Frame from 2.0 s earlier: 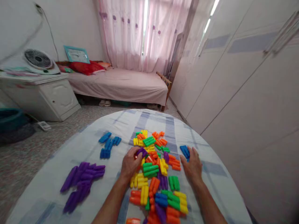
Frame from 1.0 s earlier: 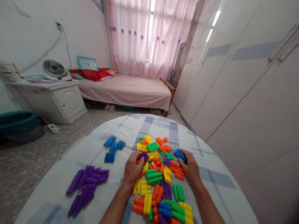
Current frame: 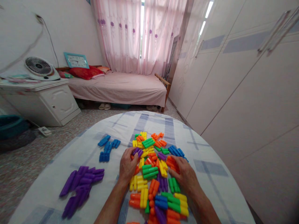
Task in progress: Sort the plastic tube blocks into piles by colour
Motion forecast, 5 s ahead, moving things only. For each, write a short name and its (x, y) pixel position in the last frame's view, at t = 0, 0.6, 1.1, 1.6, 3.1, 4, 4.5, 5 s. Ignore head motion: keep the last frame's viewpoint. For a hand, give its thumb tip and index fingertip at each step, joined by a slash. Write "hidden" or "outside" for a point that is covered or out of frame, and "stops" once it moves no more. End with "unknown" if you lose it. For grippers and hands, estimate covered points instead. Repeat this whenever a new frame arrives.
blue three-tube block: (175, 151) (175, 151) (175, 151) (170, 151) (137, 166) stops
short blue tube block: (183, 156) (183, 156) (183, 156) (175, 164) (151, 160) stops
orange three-tube block: (171, 164) (193, 158) (190, 160) (183, 150) stops
small orange tube block: (160, 143) (160, 143) (160, 143) (160, 143) (160, 143) (179, 142) (185, 147) (179, 142)
right hand: (171, 169)/(170, 157) (192, 158)/(196, 153) (188, 157)/(187, 148) (175, 152)/(175, 145) (162, 158)/(158, 152) (180, 144)/(180, 138) (183, 147)/(184, 147) (160, 138)/(156, 131)

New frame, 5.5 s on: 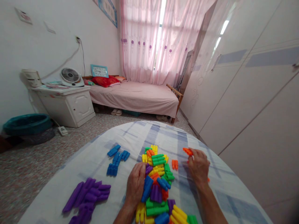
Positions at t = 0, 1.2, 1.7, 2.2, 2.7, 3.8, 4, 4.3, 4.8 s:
orange two-tube block: (188, 151) (207, 168) stops
short orange tube block: (175, 164) (181, 162) (191, 162) stops
small orange tube block: (150, 153) (150, 153) (150, 153) (150, 153) (166, 149) (195, 160) stops
right hand: (191, 157)/(189, 150) (178, 160)/(175, 155) (196, 161)/(195, 156) (154, 154)/(154, 150) (165, 151)/(165, 147) (214, 187)/(218, 181) (216, 184)/(220, 178) (217, 184)/(222, 178) unknown

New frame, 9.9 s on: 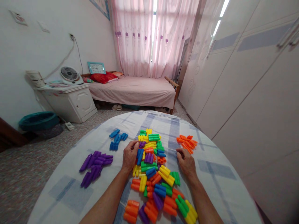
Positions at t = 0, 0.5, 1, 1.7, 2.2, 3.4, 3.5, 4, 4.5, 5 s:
blue three-tube block: (140, 156) (144, 157) (146, 152) hidden hidden (116, 133) stops
short blue tube block: (161, 153) (161, 153) (161, 153) (165, 152) hidden hidden (125, 138) stops
blue two-tube block: (151, 172) (151, 172) (151, 172) (151, 172) (151, 172) (151, 172) (151, 172) (151, 172) (152, 174) (160, 185)
left hand: (138, 143)/(141, 142) (144, 159)/(147, 155) (144, 154)/(150, 151) (165, 156)/(165, 151) (167, 153)/(166, 154) (131, 141)/(132, 139) (139, 151)/(142, 150) (150, 170)/(150, 165) (151, 179)/(154, 174) (160, 192)/(167, 192)

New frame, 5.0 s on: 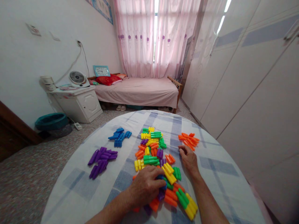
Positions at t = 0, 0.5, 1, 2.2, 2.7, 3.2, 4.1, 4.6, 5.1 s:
blue two-tube block: (161, 178) (162, 176) (153, 160) (144, 159) (124, 134) hidden hidden hidden hidden
short blue three-tube block: (163, 186) (164, 185) (157, 167) (148, 163) (128, 134) (126, 140) stops
left hand: (161, 184)/(167, 184) (164, 190)/(165, 185) (156, 169)/(158, 165) (145, 160)/(149, 158) (125, 133)/(126, 132) (142, 150)/(143, 145) (139, 146)/(142, 146) stops
right hand: (181, 149)/(178, 148) (181, 149)/(178, 148) (181, 149)/(178, 148) (181, 149)/(178, 147) (181, 149)/(178, 148) (181, 149)/(178, 148) (180, 149)/(179, 148) (180, 150)/(178, 147) (180, 158)/(179, 152)

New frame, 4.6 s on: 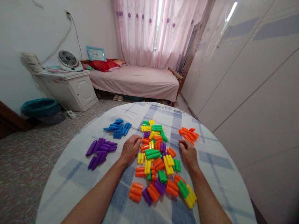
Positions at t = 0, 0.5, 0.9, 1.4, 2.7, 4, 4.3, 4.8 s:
green tube block: (183, 189) (183, 189) (183, 189) (183, 187) (174, 205) hidden (167, 173) (167, 173)
yellow tube block: (191, 198) (191, 198) (191, 198) (191, 195) (187, 214) (188, 200) (210, 191) hidden
left hand: (140, 140)/(143, 141) (140, 140)/(143, 141) (141, 147)/(145, 143) (166, 209)/(178, 204) (172, 214)/(174, 200) (130, 164)/(134, 157) (131, 165)/(136, 159) (132, 165)/(136, 160)
right hand: (181, 144)/(179, 141) (181, 152)/(179, 146) (196, 180)/(191, 173) (182, 194)/(188, 182) (185, 216)/(180, 206) (184, 204)/(186, 187) (206, 194)/(205, 181) (197, 174)/(200, 166)

